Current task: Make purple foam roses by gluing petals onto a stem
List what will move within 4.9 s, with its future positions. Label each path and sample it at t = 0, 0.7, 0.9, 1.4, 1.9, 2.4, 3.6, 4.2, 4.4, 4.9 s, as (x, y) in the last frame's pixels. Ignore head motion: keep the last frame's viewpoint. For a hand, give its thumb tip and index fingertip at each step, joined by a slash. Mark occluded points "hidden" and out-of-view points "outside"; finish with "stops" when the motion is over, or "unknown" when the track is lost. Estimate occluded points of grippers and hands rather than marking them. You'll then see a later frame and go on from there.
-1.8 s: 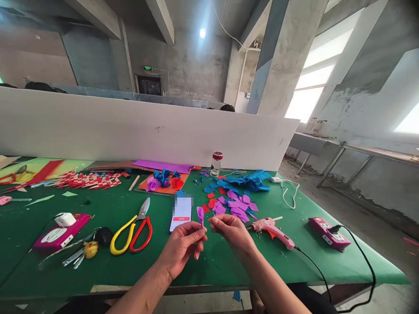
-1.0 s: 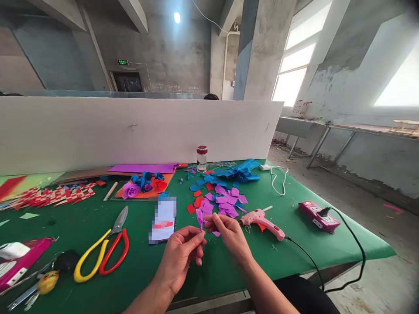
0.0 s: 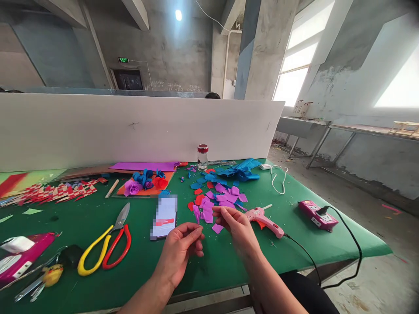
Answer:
purple foam rose bud on stem: (197, 214) (202, 217) (204, 221) (201, 217) (204, 224) (198, 226) (192, 236) (209, 224) (206, 214) (187, 204)
left hand: (203, 227)/(202, 230) (207, 233)/(207, 236) (208, 234)/(207, 237) (207, 233)/(207, 238) (205, 234)/(204, 241) (182, 235)/(192, 233) (181, 237)/(187, 238) (204, 246)/(208, 244) (207, 239)/(207, 243) (196, 227)/(196, 228)
right hand: (222, 206)/(213, 209) (202, 224)/(202, 230) (210, 216)/(205, 226) (202, 228)/(201, 234) (201, 235)/(200, 234) (198, 244)/(201, 247) (192, 251)/(194, 253) (205, 236)/(204, 238) (202, 231)/(201, 235) (206, 221)/(203, 226)

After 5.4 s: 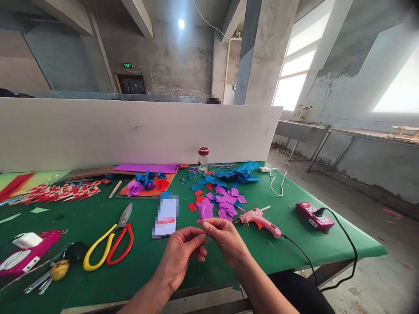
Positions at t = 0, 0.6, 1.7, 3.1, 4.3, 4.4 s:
purple foam rose bud on stem: (202, 211) (204, 215) (201, 215) (174, 198) (185, 203) (183, 202)
left hand: (208, 233)/(209, 238) (211, 237)/(213, 241) (211, 235)/(212, 240) (177, 214)/(177, 218) (190, 223)/(191, 225) (189, 222)/(190, 225)
right hand: (204, 224)/(201, 226) (203, 227)/(206, 233) (202, 227)/(204, 233) (227, 201)/(227, 204) (220, 205)/(219, 205) (219, 204)/(217, 204)

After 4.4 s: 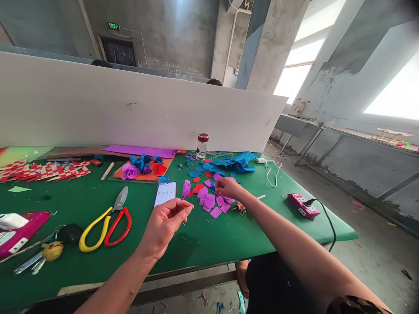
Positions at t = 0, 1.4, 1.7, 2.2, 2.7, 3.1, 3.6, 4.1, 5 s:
purple foam rose bud on stem: (186, 188) (182, 192) (191, 196) (202, 196) stops
purple foam petal: hidden (202, 211) (200, 225) (205, 233) (204, 230) (204, 231) stops
pink hot glue gun: (242, 207) (242, 207) (242, 207) (242, 207) (252, 208) (253, 211) (232, 228) (225, 228) (221, 229)
left hand: (193, 208)/(193, 211) (203, 216)/(197, 206) (203, 220)/(199, 221) (205, 227)/(200, 231) (204, 224)/(199, 229) (202, 226)/(199, 229) stops
right hand: (217, 192)/(215, 191) (206, 202)/(207, 208) (204, 226)/(205, 223) (246, 211)/(246, 217) (260, 217)/(262, 216) (261, 211)/(265, 217) (242, 232)/(243, 233) (237, 233)/(240, 232) (236, 234)/(232, 229)

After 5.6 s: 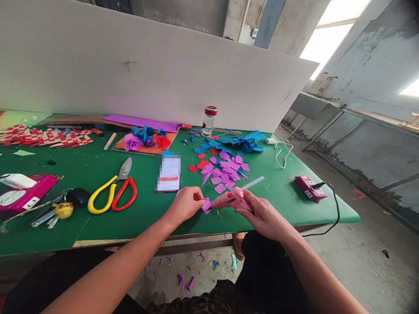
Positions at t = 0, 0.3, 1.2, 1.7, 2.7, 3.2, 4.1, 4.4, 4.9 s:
pink hot glue gun: (233, 200) (234, 198) (235, 197) (238, 196) (237, 196) (238, 195) (237, 196) (241, 193) (246, 187)
right hand: (239, 209)/(235, 201) (240, 208)/(238, 204) (241, 205)/(239, 203) (243, 204)/(240, 197) (241, 204)/(239, 196) (242, 203)/(240, 194) (240, 204)/(243, 207) (244, 202)/(245, 202) (252, 191)/(249, 194)

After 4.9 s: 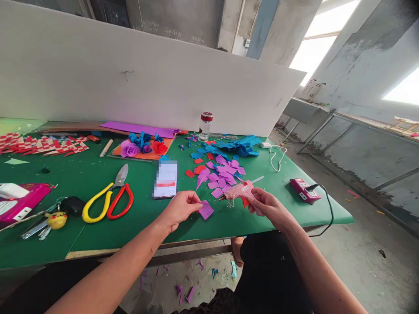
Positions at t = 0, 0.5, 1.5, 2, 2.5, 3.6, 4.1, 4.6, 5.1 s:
purple foam rose bud on stem: (203, 176) (203, 176) (190, 165) (192, 168) (195, 169) (204, 174) stops
purple foam petal: (206, 210) (207, 207) (190, 197) (209, 176) (210, 170) (209, 171) stops
pink hot glue gun: (242, 191) (252, 191) (256, 193) stops
left hand: (205, 205)/(199, 206) (207, 203)/(200, 204) (193, 191)/(187, 194) (188, 176)/(194, 182) (197, 182)/(194, 184) (205, 185)/(204, 187) stops
right hand: (247, 195)/(245, 198) (255, 192)/(256, 198) (196, 192)/(191, 196) (215, 175)/(215, 188) (217, 169)/(212, 181) (216, 171)/(214, 189) (216, 174)/(213, 192) (215, 176)/(211, 194) (214, 176)/(207, 191)

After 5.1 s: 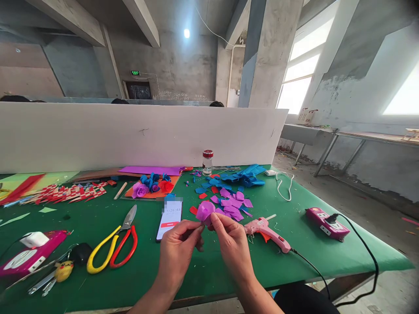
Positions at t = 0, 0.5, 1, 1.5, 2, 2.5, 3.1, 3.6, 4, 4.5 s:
purple foam rose bud on stem: (204, 213) (203, 213) (204, 214) (205, 215) (204, 214) (209, 210) (193, 231) (196, 228) (199, 223) (204, 218)
purple foam petal: (206, 211) (205, 212) (206, 213) (206, 215) (205, 214) (210, 210) (194, 232) (197, 229) (200, 224) (204, 219)
left hand: (206, 227)/(205, 227) (205, 225)/(206, 228) (205, 227)/(207, 230) (206, 228)/(208, 232) (205, 226)/(207, 229) (197, 217)/(197, 215) (189, 213)/(194, 224) (193, 217)/(194, 222) (190, 212)/(194, 210) (205, 225)/(211, 218)
right hand: (212, 214)/(208, 229) (212, 215)/(209, 234) (203, 225)/(204, 211) (202, 226)/(202, 222) (202, 226)/(204, 226) (209, 221)/(208, 222) (197, 243)/(199, 245) (200, 239)/(203, 239) (204, 233)/(206, 235) (208, 228)/(208, 231)

